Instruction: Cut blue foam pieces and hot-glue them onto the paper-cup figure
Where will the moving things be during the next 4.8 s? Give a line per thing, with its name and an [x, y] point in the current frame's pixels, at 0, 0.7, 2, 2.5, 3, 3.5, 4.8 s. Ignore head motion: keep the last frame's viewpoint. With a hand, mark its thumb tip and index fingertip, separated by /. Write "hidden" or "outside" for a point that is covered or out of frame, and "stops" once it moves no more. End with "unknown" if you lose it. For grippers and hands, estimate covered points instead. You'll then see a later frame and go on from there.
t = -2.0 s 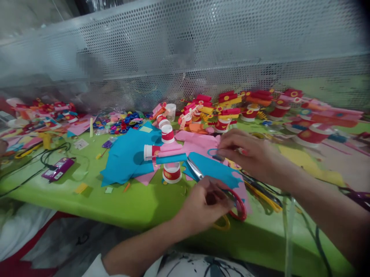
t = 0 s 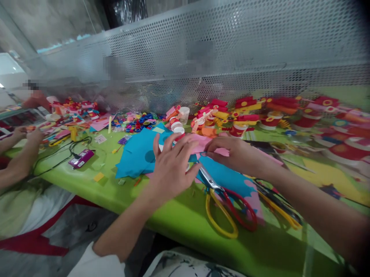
paper-cup figure with pink and blue foam tubes: [181, 164] [182, 171] stops
thin blue foam ring with stem: [201, 153] [202, 152] [210, 146] [205, 150] [202, 153] stops
left hand: [199, 162]/[200, 145] [202, 155]/[199, 154] [205, 146]/[204, 149] [200, 152]/[199, 153] [196, 151]/[198, 155] [196, 153]/[197, 156] [202, 153]/[197, 156]
right hand: [207, 152]/[208, 155] [206, 152]/[206, 155] [215, 147]/[213, 146] [209, 150]/[211, 152] [206, 153]/[204, 155] stops

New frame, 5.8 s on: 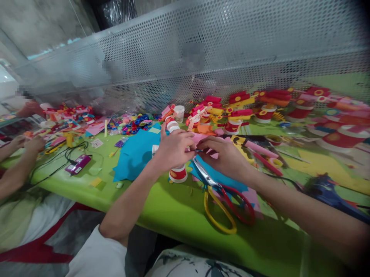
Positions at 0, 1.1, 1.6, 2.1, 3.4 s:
paper-cup figure with pink and blue foam tubes: [177, 170] [178, 171] [178, 171] [177, 159] [177, 159]
left hand: [194, 150]/[193, 153] [195, 150]/[193, 154] [201, 153]/[197, 149] unknown
right hand: [202, 152]/[197, 152] [203, 156]/[198, 143] [212, 152]/[202, 136] [233, 165]/[224, 159] [204, 189]/[203, 190]

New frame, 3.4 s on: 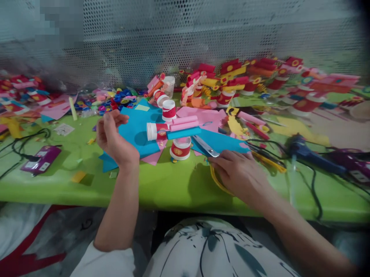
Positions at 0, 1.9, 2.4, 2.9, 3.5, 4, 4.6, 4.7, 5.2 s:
right hand: [212, 162]/[208, 163] [205, 164]/[203, 168] [211, 170]/[209, 173] [233, 168]/[232, 184] [226, 164]/[225, 162] [221, 163]/[219, 160] [224, 166]/[218, 170] [220, 169]/[220, 177] [251, 153]/[247, 162]

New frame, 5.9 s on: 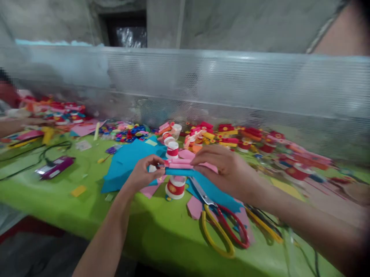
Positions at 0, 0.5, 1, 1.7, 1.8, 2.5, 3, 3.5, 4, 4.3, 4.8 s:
paper-cup figure with pink and blue foam tubes: [177, 173] [174, 180] [173, 180] [173, 180] [173, 180] [175, 175] stops
left hand: [165, 170]/[163, 166] [165, 167]/[160, 168] [164, 163]/[159, 168] [165, 164]/[161, 169] [165, 164]/[161, 169] [163, 165]/[160, 171] [164, 165]/[161, 171] [163, 164]/[159, 171] [153, 151]/[160, 170] [160, 158]/[159, 170] [163, 166]/[157, 172]
right hand: [197, 164]/[190, 168] [168, 162]/[165, 160] [166, 161]/[162, 159] [166, 161]/[161, 161] [166, 161]/[161, 161] [193, 156]/[192, 155] [193, 166]/[195, 167] [193, 166]/[194, 167] [196, 168]/[192, 159] [197, 166]/[194, 163] [194, 163]/[201, 172]

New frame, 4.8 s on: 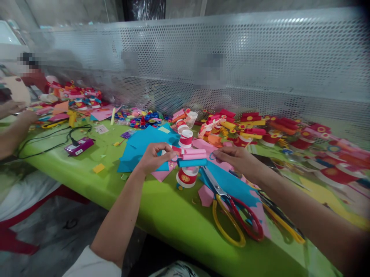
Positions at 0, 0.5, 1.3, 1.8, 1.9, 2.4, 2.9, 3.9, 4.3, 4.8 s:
small blue foam disc with yellow center: [180, 188] [180, 188] [180, 188] [180, 188] [180, 188] [180, 188] [179, 185] [182, 193] [184, 196] [182, 196]
left hand: [177, 152]/[171, 158] [177, 151]/[170, 158] [156, 133]/[151, 150] [150, 134]/[144, 136] [147, 140]/[143, 140] [178, 191]/[177, 183] [178, 187]/[176, 184] [180, 188]/[181, 186] [183, 196]/[180, 201] [177, 190]/[179, 191]
right hand: [211, 151]/[218, 162] [212, 152]/[219, 163] [232, 171]/[241, 181] [201, 224]/[198, 232] [196, 223]/[189, 226] [191, 227]/[188, 231] [194, 228]/[189, 233] stops

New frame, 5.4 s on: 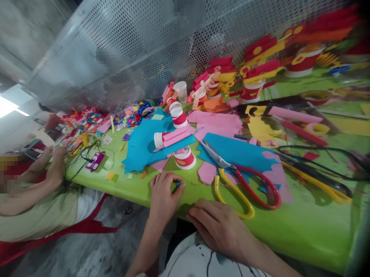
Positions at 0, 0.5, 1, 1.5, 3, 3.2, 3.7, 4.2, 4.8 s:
small blue foam disc with yellow center: [177, 184] [176, 187] [176, 186] [183, 185] [236, 171] [232, 172] stops
left hand: [181, 183]/[181, 183] [181, 184]/[182, 184] [180, 185]/[180, 183] [184, 180]/[183, 181] [242, 173]/[234, 178] [236, 170]/[229, 176] [234, 174]/[230, 180] [231, 173]/[227, 178] [236, 182]/[231, 184]
right hand: [191, 213]/[189, 218] [191, 214]/[189, 218] [191, 216]/[189, 219] [194, 213]/[190, 210] [242, 176]/[242, 175] [238, 177]/[237, 171] [234, 177]/[236, 182] stops

